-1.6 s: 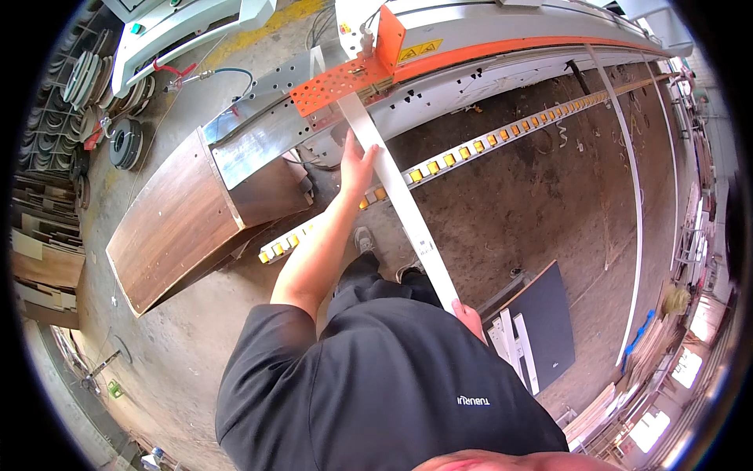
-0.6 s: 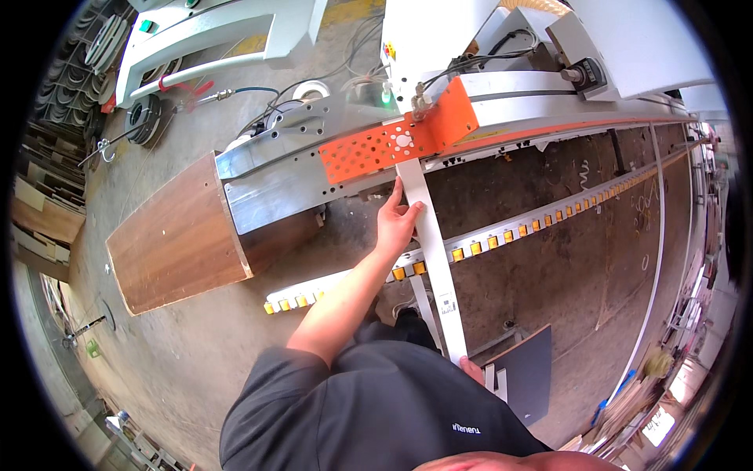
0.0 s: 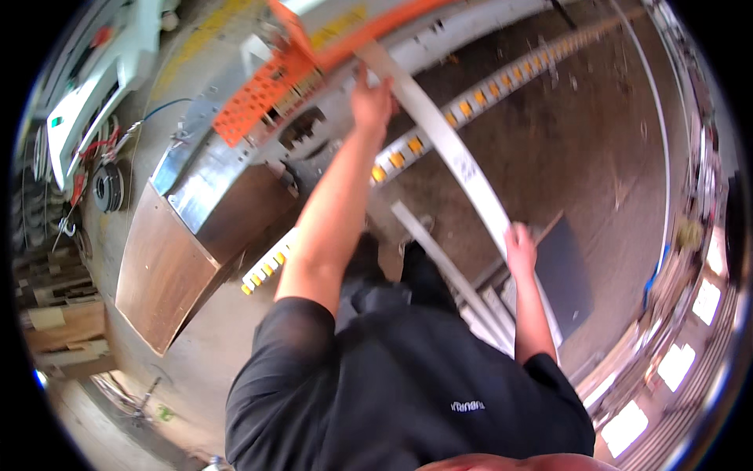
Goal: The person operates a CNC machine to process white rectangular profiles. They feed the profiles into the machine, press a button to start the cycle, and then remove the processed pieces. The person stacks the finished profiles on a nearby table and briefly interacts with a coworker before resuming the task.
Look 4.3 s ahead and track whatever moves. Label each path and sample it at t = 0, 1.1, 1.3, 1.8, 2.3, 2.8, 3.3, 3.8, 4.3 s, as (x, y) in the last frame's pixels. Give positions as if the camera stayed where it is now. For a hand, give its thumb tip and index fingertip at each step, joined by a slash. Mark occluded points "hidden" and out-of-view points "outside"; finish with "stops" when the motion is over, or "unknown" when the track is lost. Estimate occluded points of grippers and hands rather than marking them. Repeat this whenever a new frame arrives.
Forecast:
long white strip with label: (471, 179) (592, 223) stops
long plain white strip: (465, 288) (455, 286) (459, 289) (467, 278) (440, 267) (400, 210) (401, 198) (409, 197) (436, 189)
left hand: (389, 81)/(363, 64) (436, 268)/(438, 261) (430, 241)/(429, 221) (404, 268)/(409, 243) (374, 236)/(375, 231) (310, 154)/(317, 154) (322, 145)/(291, 130) (323, 143)/(295, 127) (354, 115)/(325, 101)
right hand: (505, 231)/(511, 229) (434, 258)/(437, 260) (450, 270)/(452, 271) (464, 284)/(467, 288) (449, 290)/(450, 288) (463, 298)/(464, 301) (449, 276)/(453, 285) (461, 279)/(460, 292) (483, 262)/(481, 271)

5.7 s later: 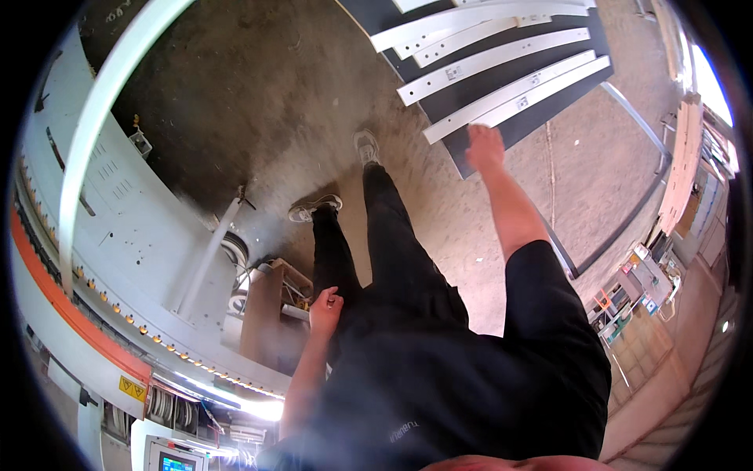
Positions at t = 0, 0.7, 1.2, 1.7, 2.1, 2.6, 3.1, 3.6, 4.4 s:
white strip with label and hole: (504, 98) (481, 91) (386, 190) (294, 351) (271, 381) (225, 395) (208, 408) (197, 416) (160, 415)
white drilled strip with label: (544, 93) (521, 90) (458, 202) (423, 222) (394, 205) (350, 298) hidden hidden hidden
left hand: (342, 299)/(337, 288) (378, 260)/(373, 252) (368, 213)/(382, 202) (238, 355)/(246, 330) (225, 388)/(227, 368) (205, 358)/(207, 352) (194, 352)/(192, 356) (190, 358)/(191, 356) (148, 335)/(150, 333)
right hand: (469, 149)/(471, 126) (464, 130)/(449, 100) (378, 215)/(343, 168) (412, 221)/(381, 180) (393, 215)/(359, 176) (330, 288)/(309, 261) (264, 335)/(250, 307) (251, 339)/(237, 313) (190, 306)/(175, 275)

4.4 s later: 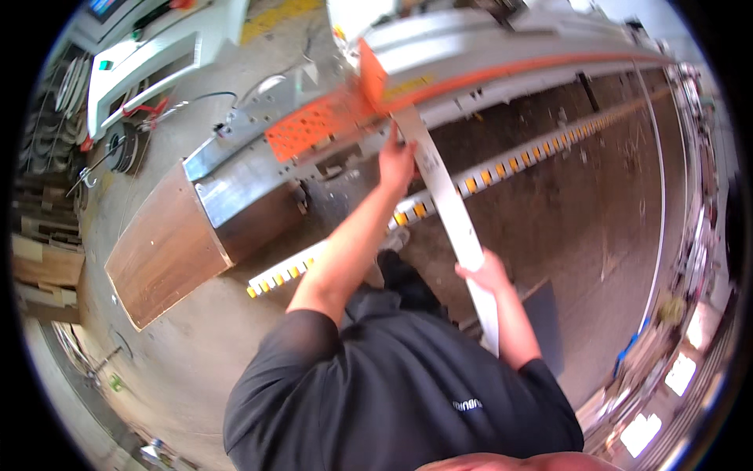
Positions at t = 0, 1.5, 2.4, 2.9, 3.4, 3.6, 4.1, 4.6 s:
white strip with label and hole: (456, 224) (428, 236) stops
black utility knife: hidden hidden (172, 154) (201, 143) (201, 148) (210, 167) (245, 215) (271, 241)
left hand: (414, 144)/(393, 122) (239, 164)/(242, 164) (166, 138)/(175, 130) (212, 128)/(215, 128) (218, 137)/(220, 137) (231, 155)/(233, 153) (264, 203)/(265, 203) (286, 232)/(285, 229)
right hand: (460, 268)/(472, 252) (391, 313)/(401, 316) (396, 331)/(405, 331) (401, 330)/(408, 328) (400, 328)/(408, 327) (396, 324)/(403, 323) (383, 310)/(392, 310) (404, 330)/(409, 334)

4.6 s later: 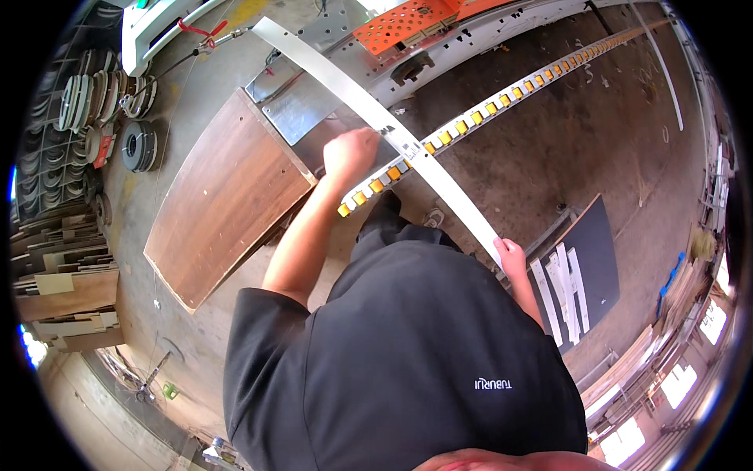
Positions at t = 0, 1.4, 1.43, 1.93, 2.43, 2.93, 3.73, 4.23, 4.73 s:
white drilled strip with label: (400, 139) (405, 145) (403, 144) (404, 148) (406, 147) (414, 160) (410, 139) (404, 127) (444, 132)
black utility knife: (356, 151) (423, 211) (425, 212) (463, 259) (336, 291) (441, 242) (299, 189) (232, 179) (232, 179)
left hand: (375, 136)/(369, 138) (437, 200)/(428, 200) (438, 202)/(430, 202) (476, 253)/(466, 253) (366, 278)/(355, 274) (455, 211)/(449, 212) (305, 185)/(290, 172) (355, 132)/(328, 118) (419, 92)/(384, 76)
right hand: (496, 239)/(498, 245) (496, 242)/(492, 246) (494, 238)/(490, 243) (484, 221)/(473, 225) (477, 225)/(475, 222) (545, 213)/(541, 206) (497, 251)/(506, 237) (471, 235)/(485, 223) (483, 205)/(488, 210)

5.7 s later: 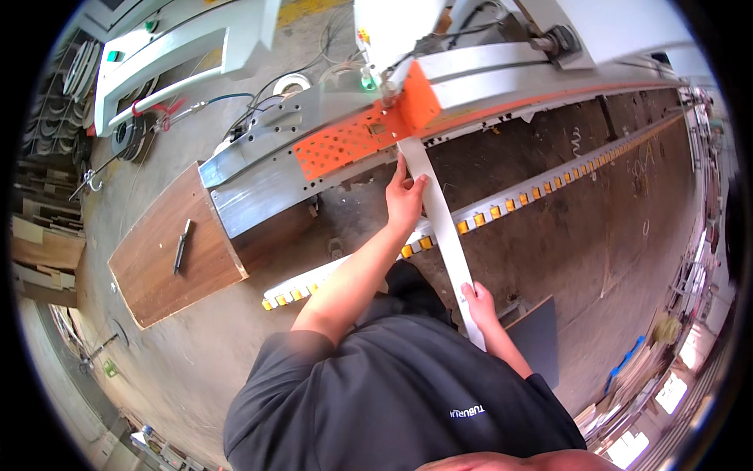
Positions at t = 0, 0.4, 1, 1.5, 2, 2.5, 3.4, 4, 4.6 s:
white drilled strip with label: (447, 241) (488, 257) (651, 186) stops
white strip with end holes: hidden hidden (480, 387) (480, 387) (485, 385) (483, 389) (397, 251) (406, 244) (446, 242)
left hand: (425, 179)/(400, 157) (452, 171)/(437, 145) (379, 320)/(380, 315) (372, 344)/(371, 337) (407, 358)/(403, 352) (455, 330)/(452, 329) (369, 214)/(363, 191) (373, 195)/(351, 172) (418, 179)/(398, 158)
right hand: (463, 285)/(466, 294) (493, 267)/(505, 261) (405, 372)/(407, 370) (449, 358)/(459, 356) (456, 353)/(463, 349) (458, 358)/(455, 354) (439, 337)/(439, 342) (441, 320)/(439, 326) (474, 308)/(470, 312)

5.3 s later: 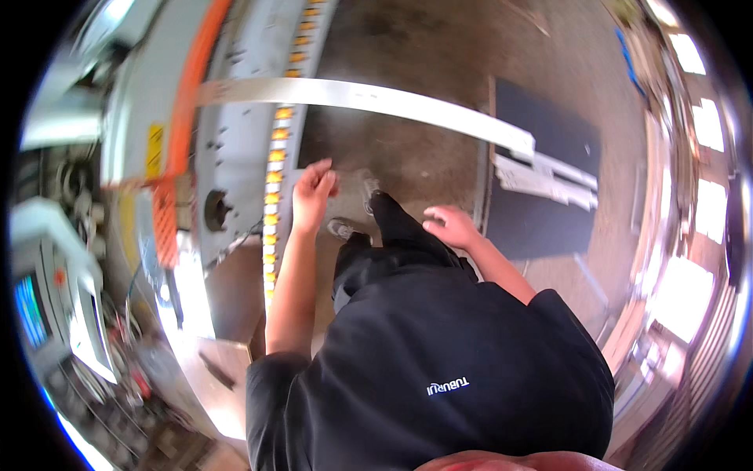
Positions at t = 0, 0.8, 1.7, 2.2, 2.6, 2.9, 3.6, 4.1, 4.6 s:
long white strip: (544, 178) (544, 178) (553, 190) (587, 206) (397, 223) (361, 213) (435, 192) (437, 222) (437, 243)
white strip with holes and label: hidden hidden hidden (520, 224) (428, 247) (406, 239) (358, 235) (305, 239) (311, 232)
left hand: (329, 175)/(330, 165) (424, 250)/(419, 246) (454, 239)/(449, 237) (514, 240)/(513, 210) (436, 244)/(440, 214) (390, 231)/(401, 208) (296, 241)/(321, 215) (262, 246)/(278, 225) (251, 228)/(252, 225)
right hand: (428, 224)/(429, 214) (497, 193)/(500, 189) (503, 201)/(502, 190) (520, 216)/(492, 192) (434, 217)/(389, 224) (396, 201)/(373, 212) (437, 179)/(438, 175) (431, 221)/(441, 211) (417, 242)/(436, 227)

